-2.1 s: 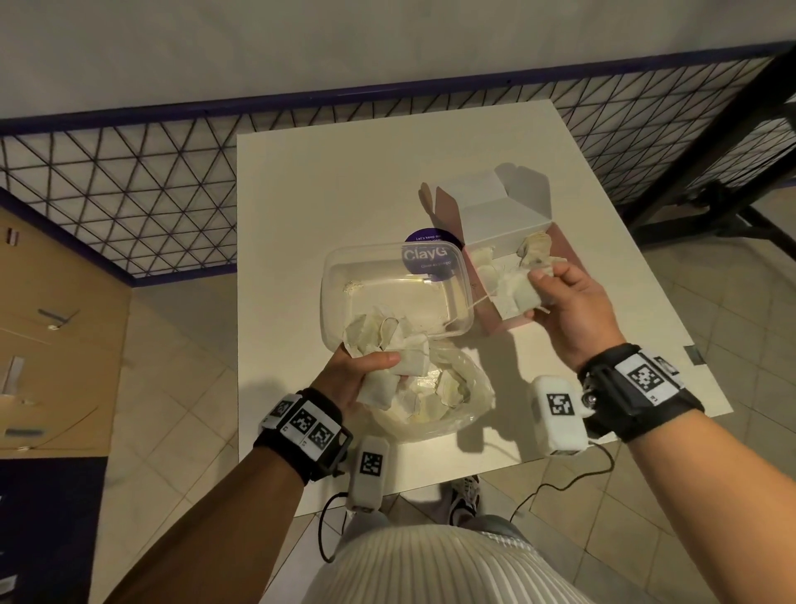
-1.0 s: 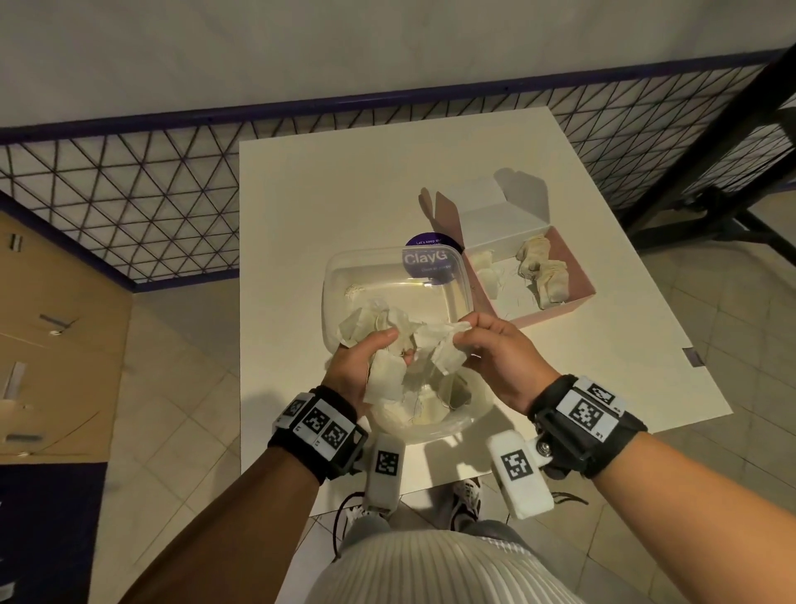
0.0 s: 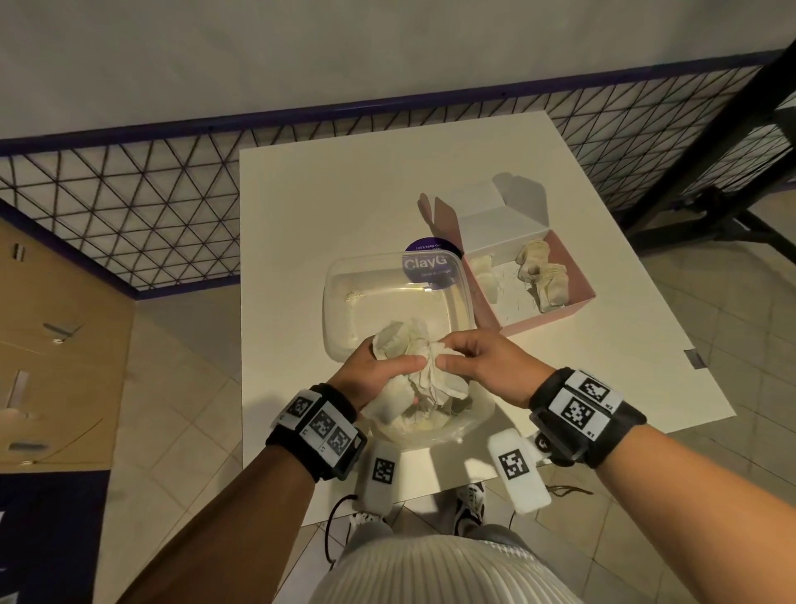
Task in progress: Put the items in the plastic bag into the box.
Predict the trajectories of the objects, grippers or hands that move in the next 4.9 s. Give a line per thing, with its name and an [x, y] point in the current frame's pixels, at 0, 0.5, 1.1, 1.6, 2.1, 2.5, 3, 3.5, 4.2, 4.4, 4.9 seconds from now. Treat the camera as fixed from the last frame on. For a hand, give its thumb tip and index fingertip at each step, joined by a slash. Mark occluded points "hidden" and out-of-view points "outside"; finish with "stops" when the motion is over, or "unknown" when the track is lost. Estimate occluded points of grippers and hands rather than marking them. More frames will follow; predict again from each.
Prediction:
bunch of white tea bags: [398, 355] [386, 328] [380, 344] [386, 345] [399, 358] [400, 360] [401, 359] [408, 360] [396, 344] [380, 338] [398, 348]
stack of white tea bags: [445, 372] [432, 374] [448, 357] [453, 355] [444, 357] [447, 358] [446, 350] [449, 347] [466, 348] [497, 335] [438, 357]
left hand: [424, 358]/[430, 343] [404, 321]/[402, 317] [398, 338]/[401, 331] [408, 331]/[408, 340] [426, 339]/[430, 352] [425, 347]/[428, 355] [425, 344]/[428, 350] [438, 348]/[436, 354] [414, 332]/[415, 338] [398, 325]/[397, 323] [418, 338]/[423, 340]
right hand: [436, 361]/[427, 357] [432, 362]/[418, 348] [449, 347]/[449, 339] [458, 341]/[449, 333] [448, 344]/[447, 342] [452, 344]/[457, 345] [452, 336]/[455, 335] [448, 330]/[443, 326] [468, 329]/[469, 326] [491, 319]/[493, 320] [438, 349]/[448, 352]

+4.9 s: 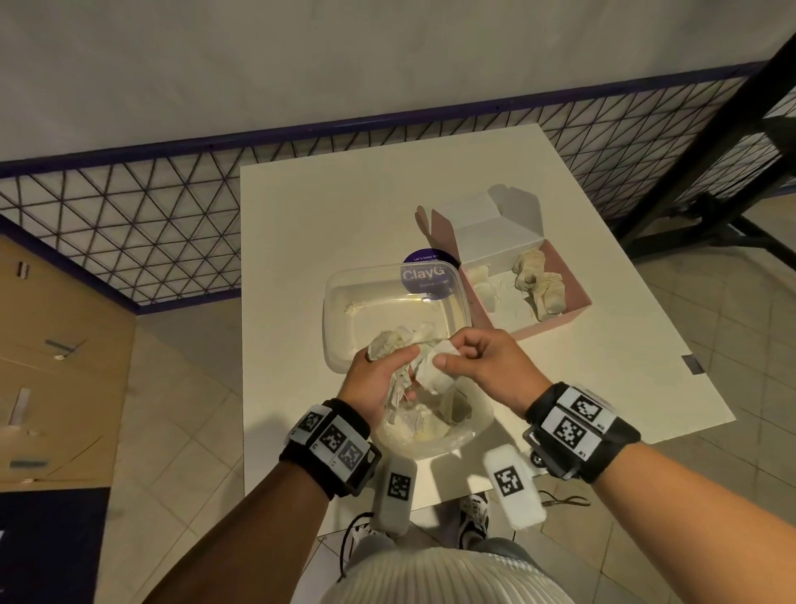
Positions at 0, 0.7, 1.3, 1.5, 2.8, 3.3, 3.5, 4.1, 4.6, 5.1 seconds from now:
bunch of white tea bags: [397, 359] [399, 364] [398, 369] [397, 368] [346, 334] [416, 369] [416, 378] [402, 364] [390, 351] [397, 355]
stack of white tea bags: [437, 366] [440, 358] [454, 363] [460, 364] [474, 404] [476, 419] [477, 405] [466, 381] [437, 354] [457, 352]
left hand: [416, 348]/[421, 350] [425, 353]/[431, 358] [419, 354]/[428, 353] [396, 371]/[396, 361] [357, 338]/[362, 332] [423, 377]/[423, 384] [435, 388]/[433, 391] [413, 364]/[417, 358] [414, 345]/[422, 337] [403, 343]/[415, 335]
right hand: [436, 359]/[446, 361] [437, 341]/[446, 348] [448, 347]/[445, 342] [454, 349]/[449, 337] [457, 387]/[465, 393] [449, 408]/[449, 406] [452, 394]/[452, 394] [456, 360]/[454, 361] [439, 330]/[439, 328] [456, 328]/[456, 319]

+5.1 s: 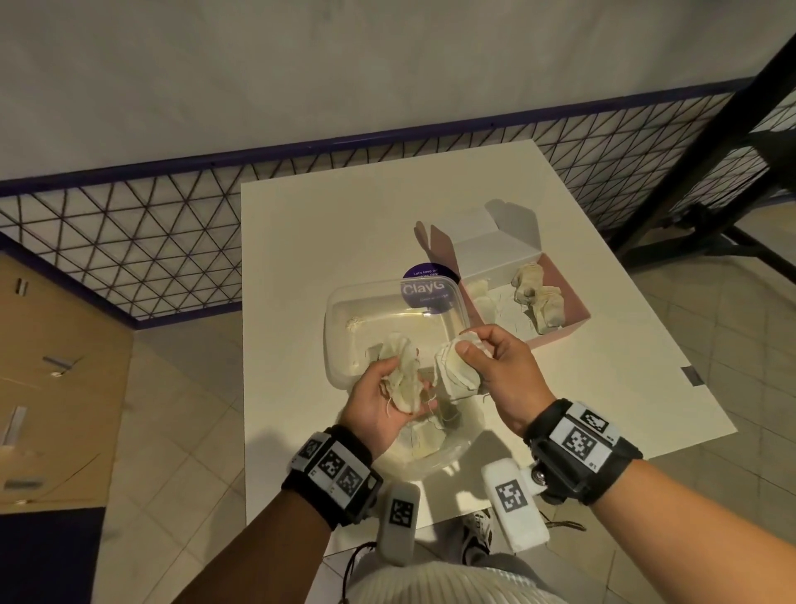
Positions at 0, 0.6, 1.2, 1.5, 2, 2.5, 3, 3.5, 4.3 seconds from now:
bunch of white tea bags: [400, 372] [409, 367] [371, 372] [405, 373] [431, 379] [423, 374] [405, 365] [414, 366] [385, 383]
stack of white tea bags: [460, 369] [447, 375] [471, 382] [479, 401] [496, 404] [498, 387] [453, 359] [454, 369] [503, 297]
left hand: [406, 361]/[417, 351] [424, 375]/[435, 346] [379, 372]/[386, 365] [431, 383]/[428, 359] [455, 402]/[449, 363] [437, 374]/[434, 380] [426, 348]/[429, 356] [442, 366]/[443, 360] [409, 391]/[409, 381]
right hand: [459, 345]/[459, 336] [440, 357]/[432, 345] [462, 360]/[464, 362] [456, 380]/[459, 383] [471, 385]/[472, 385] [482, 364]/[478, 359] [448, 336]/[447, 336] [445, 352]/[444, 336] [520, 291]/[513, 292]

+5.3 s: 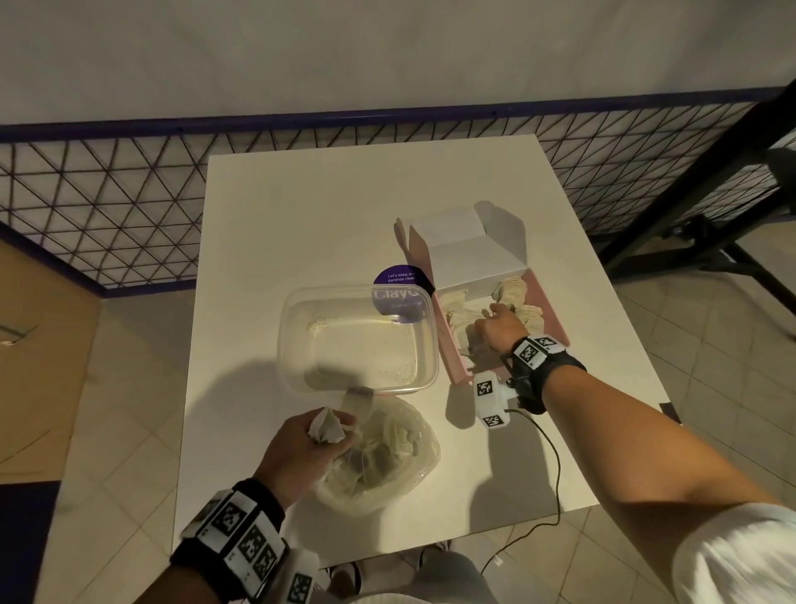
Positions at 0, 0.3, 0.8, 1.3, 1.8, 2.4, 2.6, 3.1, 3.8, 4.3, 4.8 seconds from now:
bunch of white tea bags: [330, 425] [329, 428] [332, 425] [351, 415] [368, 417] [376, 412] [369, 428] [342, 395] [355, 386] [335, 389] [357, 394]
white tea bag: hidden hidden hidden hidden hidden hidden [421, 382] [416, 394] [392, 387] [420, 387] [389, 437]
left hand: [355, 438]/[355, 427] [356, 440]/[356, 429] [361, 432]/[358, 426] [356, 398]/[369, 388] [366, 427]/[375, 401] [382, 422]/[387, 401] [375, 428]/[378, 414] [358, 409]/[352, 370] [376, 399]/[365, 365] [329, 376]/[345, 368] [361, 380]/[368, 370]
right hand: [479, 326]/[490, 308] [467, 335]/[463, 312] [473, 323]/[481, 295] [357, 450]/[370, 423] [393, 430]/[396, 429] [398, 406]/[407, 414] [425, 384]/[424, 391] [421, 388]/[420, 398] [410, 375]/[390, 376] [423, 382]/[422, 390] [398, 432]/[397, 430]

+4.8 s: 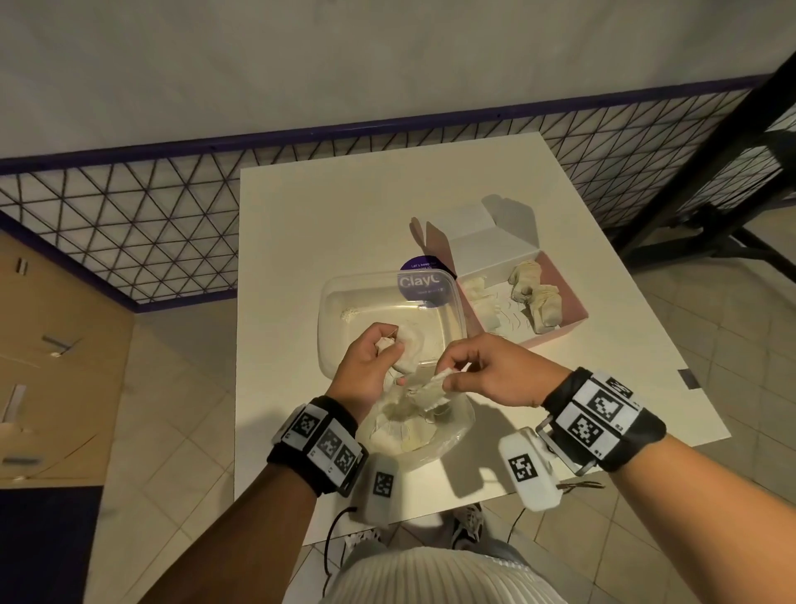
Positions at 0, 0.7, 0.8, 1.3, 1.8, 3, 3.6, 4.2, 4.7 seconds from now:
bunch of white tea bags: [400, 355] [394, 379] [391, 378] [390, 380] [405, 381] [408, 385] [402, 389] [402, 374] [384, 388]
white tea bag: [433, 390] [500, 330] stops
white tea bag: hidden hidden hidden hidden [433, 384] [558, 305] [544, 307] [548, 316] [548, 316]
left hand: [404, 342]/[409, 334] [394, 386]/[401, 362] [397, 381]/[397, 360] [393, 378]/[395, 360] [416, 378]/[416, 352] [419, 383]/[424, 380] [409, 384]/[415, 381] [397, 358]/[414, 348] [391, 374]/[404, 346]
right hand: [441, 383]/[439, 384] [507, 327]/[498, 326] [501, 330]/[489, 329] [498, 322]/[493, 303] [428, 370]/[432, 368] [575, 293]/[567, 295] [556, 316]/[554, 313] [427, 382]/[432, 364] [436, 373]/[435, 363]

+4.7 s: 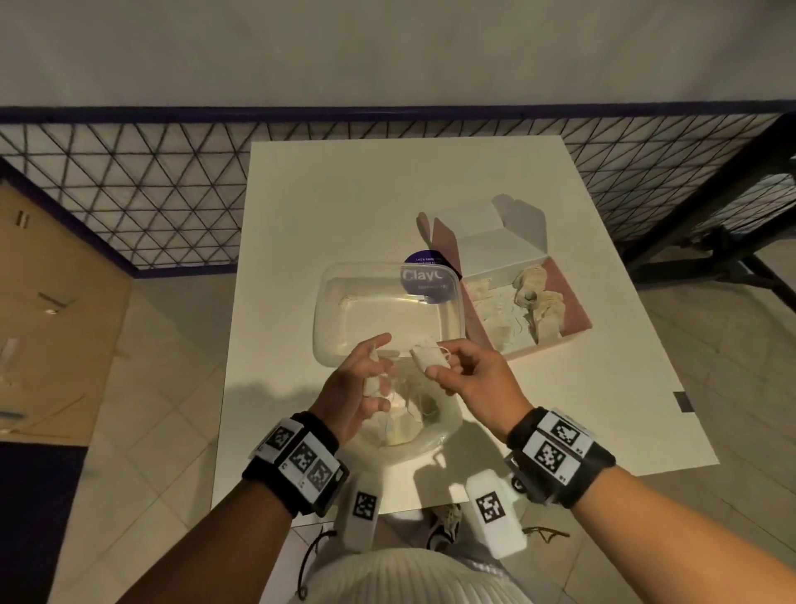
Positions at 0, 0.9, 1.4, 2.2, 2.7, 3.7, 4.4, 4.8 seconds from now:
bunch of white tea bags: [376, 381] [346, 356] [391, 359] hidden hidden hidden hidden hidden
white tea bag: [429, 359] [516, 327] [510, 330] [506, 346] [506, 346] [506, 346] hidden hidden
handful of white tea bags: hidden hidden hidden hidden hidden [371, 381] [355, 374] [364, 370]
white tea bag: hidden hidden hidden hidden hidden hidden [433, 357] [411, 373]
left hand: [384, 368]/[400, 341] [358, 364]/[357, 361] [405, 368]/[395, 365] [412, 425]/[416, 407] [418, 426]/[419, 399] [372, 396]/[375, 391] [379, 385]/[376, 373] [372, 357]/[370, 339]
right hand: [430, 371]/[430, 360] [534, 324]/[526, 322] [509, 320]/[506, 312] [566, 320]/[557, 322] [564, 319]/[549, 315] [413, 409]/[418, 353] [433, 361]/[438, 348] [412, 371]/[410, 360]

